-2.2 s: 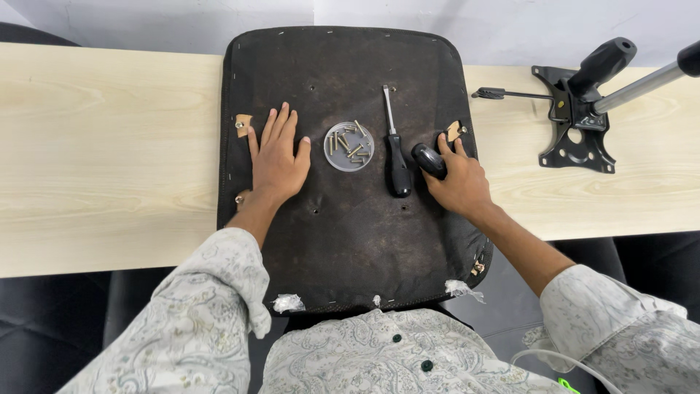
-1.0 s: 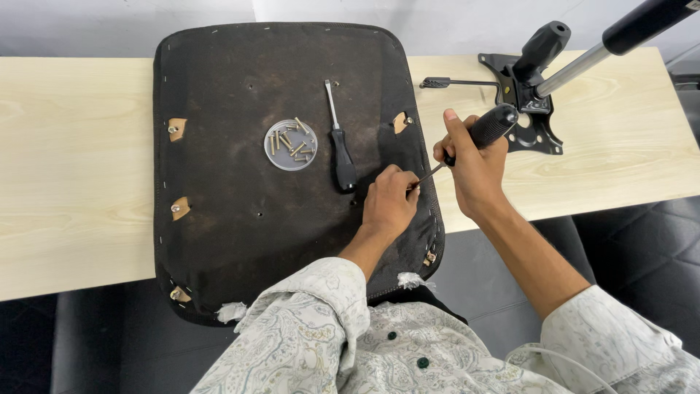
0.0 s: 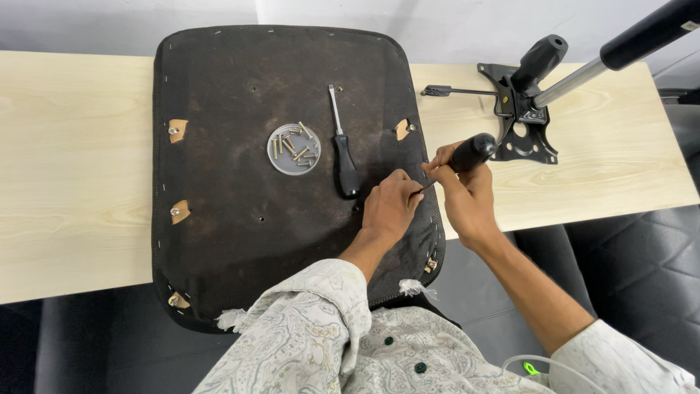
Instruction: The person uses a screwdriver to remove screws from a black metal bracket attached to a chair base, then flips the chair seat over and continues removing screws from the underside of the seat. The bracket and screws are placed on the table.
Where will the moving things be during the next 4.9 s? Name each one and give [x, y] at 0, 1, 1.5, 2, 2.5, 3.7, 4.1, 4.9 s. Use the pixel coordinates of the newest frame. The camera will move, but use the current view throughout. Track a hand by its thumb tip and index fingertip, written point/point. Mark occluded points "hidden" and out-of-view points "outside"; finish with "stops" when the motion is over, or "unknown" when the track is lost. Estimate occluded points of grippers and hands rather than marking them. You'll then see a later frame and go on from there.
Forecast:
black-handled Phillips screwdriver: [457, 163] [456, 164] [447, 153] [450, 159] [429, 155] [437, 194] [438, 196] [434, 199]
left hand: [423, 193]/[418, 194] [413, 201]/[417, 189] [403, 199]/[405, 191] [410, 199]/[396, 196] [406, 199]/[400, 193] [405, 195]/[403, 197] [404, 187]/[395, 195] [407, 196]/[405, 192]
right hand: [432, 169]/[438, 166] [430, 171]/[440, 162] [423, 164]/[429, 162] [430, 169]/[432, 158] [411, 173]/[419, 157] [415, 192]/[413, 199] [412, 202]/[415, 195] [413, 197]/[411, 197]

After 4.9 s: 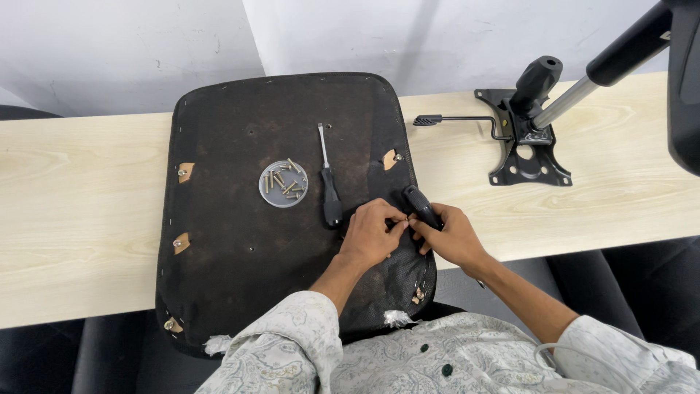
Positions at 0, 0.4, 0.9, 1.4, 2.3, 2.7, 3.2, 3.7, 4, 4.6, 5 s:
black-handled Phillips screwdriver: [435, 224] [438, 224] [434, 225] [437, 224] [450, 175] [446, 180] [437, 181] [427, 190] [441, 185] [434, 226] [436, 228]
right hand: [414, 223]/[413, 223] [418, 229]/[414, 222] [414, 227]/[411, 228] [413, 223]/[412, 226] [440, 176]/[448, 156] [433, 187]/[440, 160] [420, 195]/[430, 173] [404, 202]/[415, 189] [426, 197]/[423, 181] [412, 221]/[413, 225] [413, 216]/[411, 224]

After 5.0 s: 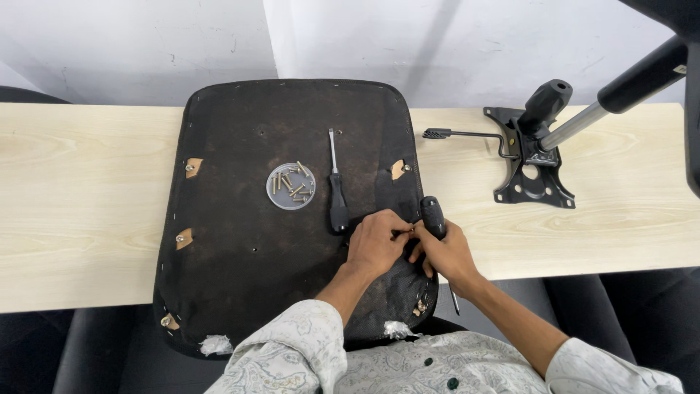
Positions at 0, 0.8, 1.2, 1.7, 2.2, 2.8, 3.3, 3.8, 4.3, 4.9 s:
black-handled Phillips screwdriver: [440, 241] [442, 240] [443, 241] [441, 236] [461, 189] [450, 188] [436, 185] [432, 191] [449, 187] [442, 240]
right hand: [417, 227]/[414, 234] [419, 225]/[414, 235] [419, 227]/[415, 235] [426, 222]/[421, 224] [455, 190]/[460, 166] [441, 198]/[443, 172] [424, 201]/[429, 172] [411, 201]/[430, 188] [434, 191]/[431, 181] [421, 234]/[417, 236]

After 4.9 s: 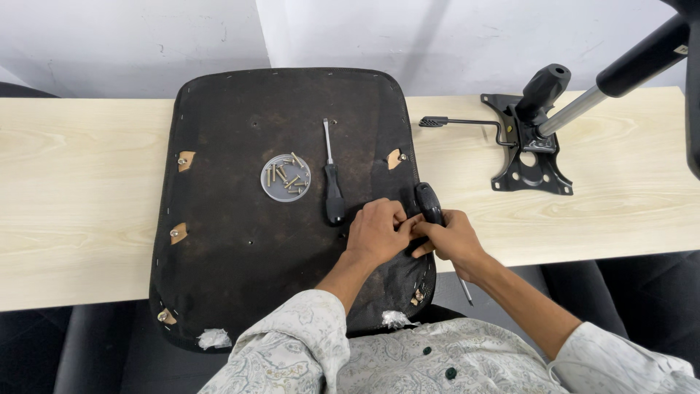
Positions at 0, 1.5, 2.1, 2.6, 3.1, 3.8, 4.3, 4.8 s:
black-handled Phillips screwdriver: [439, 230] [438, 233] [439, 233] [462, 181] [453, 175] [438, 173] [448, 177] [477, 157]
right hand: [418, 224]/[414, 227] [412, 228]/[408, 228] [416, 225]/[410, 223] [453, 178]/[454, 164] [444, 170]/[449, 156] [420, 189]/[431, 171] [425, 187]/[435, 174] [449, 156]/[460, 158]

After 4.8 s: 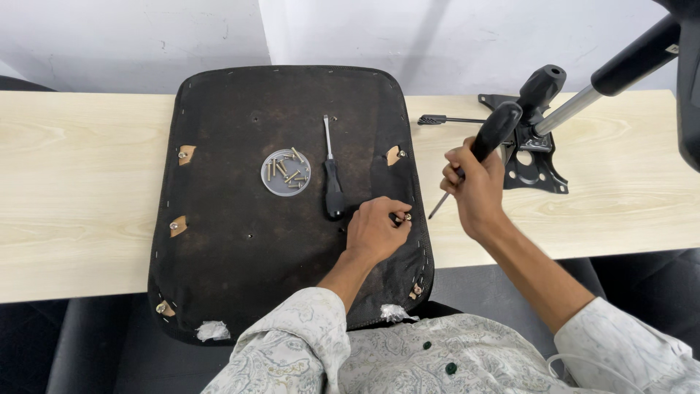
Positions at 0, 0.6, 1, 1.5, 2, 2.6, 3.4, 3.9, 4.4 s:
black-handled Phillips screwdriver: [476, 153] [432, 225] [431, 229] [436, 223] [435, 220] [435, 219] [437, 222] [427, 191] [365, 177]
black-handled flathead screwdriver: [330, 170] [330, 170] [330, 170] [330, 170] [330, 170] [330, 170] [330, 170] [330, 170] [323, 158]
left hand: [405, 224]/[407, 212] [409, 213]/[401, 221] [407, 210]/[405, 210] [410, 214]/[413, 207] [408, 212]/[411, 209] [409, 215]/[415, 208] [414, 216]/[417, 210] [411, 212]/[408, 197] [347, 178]/[337, 161]
right hand: [449, 153]/[460, 155] [414, 219]/[408, 215] [411, 216]/[410, 217] [418, 215]/[416, 216] [418, 209]/[417, 213] [421, 209]/[421, 212] [424, 208]/[421, 217] [419, 181]/[422, 180] [356, 176]/[376, 159]

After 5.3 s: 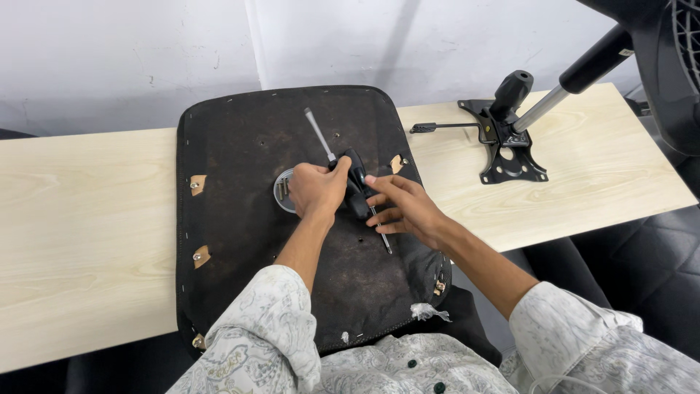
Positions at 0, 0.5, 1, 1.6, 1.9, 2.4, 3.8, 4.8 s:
black-handled flathead screwdriver: [337, 169] [391, 151] [456, 159] [457, 167] [456, 170] [460, 169] [442, 184] [435, 181]
left hand: [346, 160]/[343, 184] [382, 143]/[392, 160] [415, 215]/[411, 194] [421, 220]/[420, 210] [420, 220]/[420, 212] [421, 221]/[420, 214] [425, 224]/[420, 217] [423, 224]/[417, 219]
right hand: [372, 181]/[372, 192] [406, 149]/[404, 143] [469, 135]/[465, 137] [451, 147]/[469, 146] [449, 151]/[470, 152] [451, 150]/[475, 151] [426, 186]/[430, 178] [417, 182]/[428, 175]

